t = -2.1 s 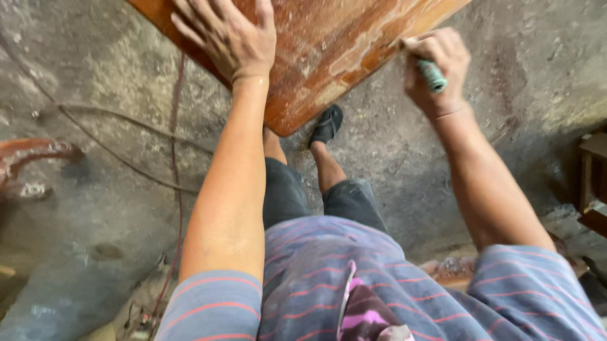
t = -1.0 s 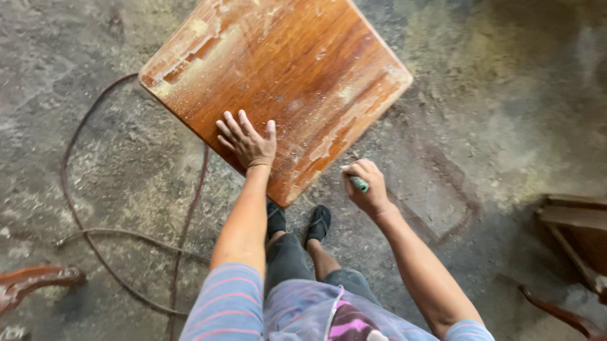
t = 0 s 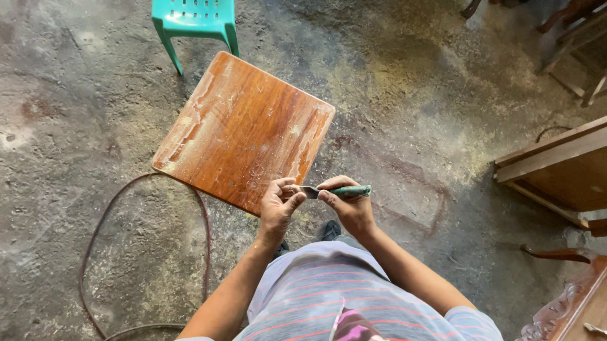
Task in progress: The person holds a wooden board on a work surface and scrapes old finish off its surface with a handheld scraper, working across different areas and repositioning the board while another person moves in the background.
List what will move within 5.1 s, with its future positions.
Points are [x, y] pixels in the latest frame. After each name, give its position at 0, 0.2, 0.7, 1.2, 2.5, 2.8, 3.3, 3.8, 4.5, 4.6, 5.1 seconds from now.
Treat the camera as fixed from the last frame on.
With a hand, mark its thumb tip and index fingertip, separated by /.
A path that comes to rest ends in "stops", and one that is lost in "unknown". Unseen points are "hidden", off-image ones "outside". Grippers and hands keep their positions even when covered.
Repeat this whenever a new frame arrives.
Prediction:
green-handled scraper: [337, 191] [331, 197] [334, 200] [324, 215] [309, 222] [311, 210] [327, 210] [335, 184] [335, 130] [320, 155] [332, 135]
left hand: [299, 196]/[292, 185] [302, 202]/[303, 201] [297, 198]/[302, 205] [290, 202]/[297, 207] [285, 198]/[287, 213] [280, 195]/[284, 199] [317, 196]/[321, 207] [308, 192]/[308, 193] [227, 210]/[240, 222] stops
right hand: [321, 196]/[323, 190] [318, 201]/[319, 194] [341, 202]/[350, 188] [326, 221]/[325, 217] [315, 219]/[315, 234] [315, 210]/[315, 222] [333, 193]/[324, 181] [322, 186]/[316, 178] [324, 134]/[325, 132] [314, 150]/[315, 147] [317, 142]/[319, 142]

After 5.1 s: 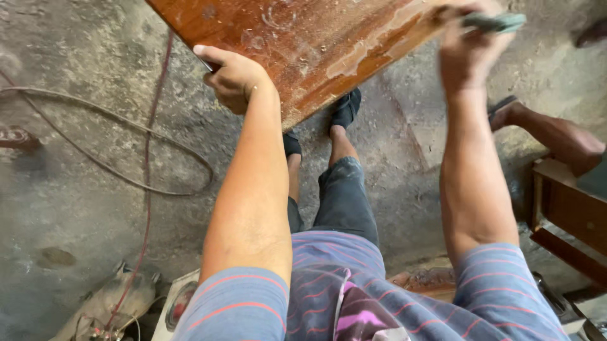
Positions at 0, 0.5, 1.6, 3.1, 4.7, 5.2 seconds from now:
green-handled scraper: [484, 21] [372, 95] [393, 93] [367, 59] outside outside
right hand: [439, 11]/[444, 17] [372, 70]/[370, 70] [376, 81]/[382, 79] [362, 54]/[359, 54] outside [472, 5]/[444, 3]

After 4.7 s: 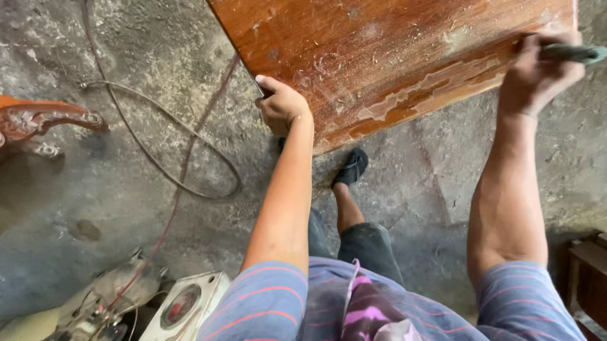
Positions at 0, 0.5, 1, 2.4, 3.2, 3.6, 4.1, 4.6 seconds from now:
green-handled scraper: [561, 51] [585, 60] [478, 105] [404, 134] [424, 124] [500, 96] hidden hidden
right hand: [513, 44]/[518, 36] [502, 82]/[477, 76] [477, 97]/[472, 89] [425, 106]/[419, 109] [433, 97]/[435, 104] [472, 79]/[476, 86] [516, 66]/[515, 61] [501, 70]/[495, 68]

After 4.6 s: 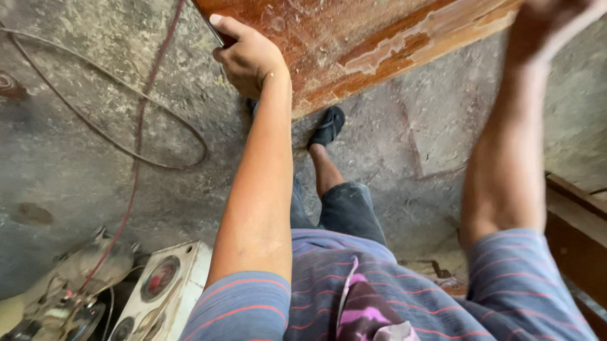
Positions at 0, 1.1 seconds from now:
right hand: [501, 2]/outside [430, 44]/[425, 53]

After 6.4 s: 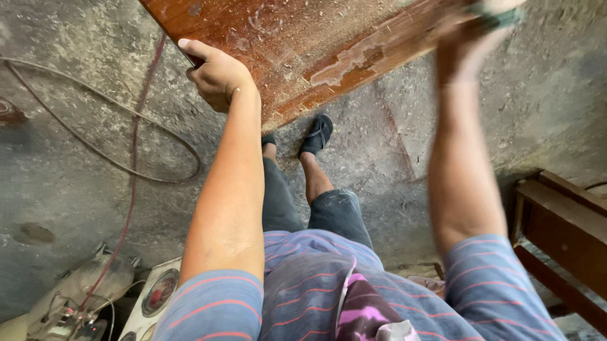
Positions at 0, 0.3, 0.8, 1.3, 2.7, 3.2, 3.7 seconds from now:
green-handled scraper: hidden [348, 123] [469, 42] [428, 39] [318, 72] [329, 78] [311, 114]
left hand: [182, 39]/[208, 65] [184, 35]/[212, 61] [240, 54]/[202, 60] [440, 44]/[428, 32] [331, 45]/[337, 45] [343, 43]/[343, 43] [321, 68]/[324, 72]

